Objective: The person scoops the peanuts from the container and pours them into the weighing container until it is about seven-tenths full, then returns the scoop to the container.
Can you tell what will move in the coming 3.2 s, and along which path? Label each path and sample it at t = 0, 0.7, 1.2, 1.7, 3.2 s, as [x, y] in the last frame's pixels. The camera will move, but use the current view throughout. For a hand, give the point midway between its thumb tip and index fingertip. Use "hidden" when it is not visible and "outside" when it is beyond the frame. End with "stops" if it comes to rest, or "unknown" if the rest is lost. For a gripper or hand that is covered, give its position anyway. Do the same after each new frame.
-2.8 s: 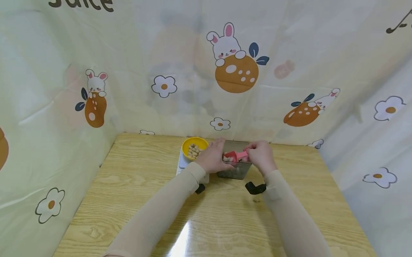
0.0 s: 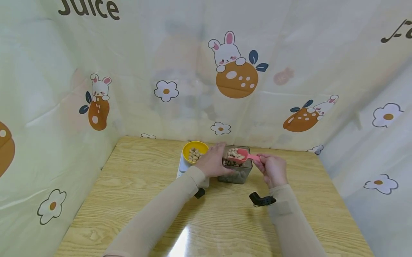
pink plastic scoop: [243, 155] [234, 149] [221, 147] [214, 149] [215, 146]
scoopful of peanuts: [235, 153] [226, 149] [214, 147] [207, 151] [197, 154]
left hand: [236, 155] [219, 149] [206, 150] [203, 151] [206, 147]
right hand: [263, 153] [255, 146] [242, 143] [232, 143] [234, 141]

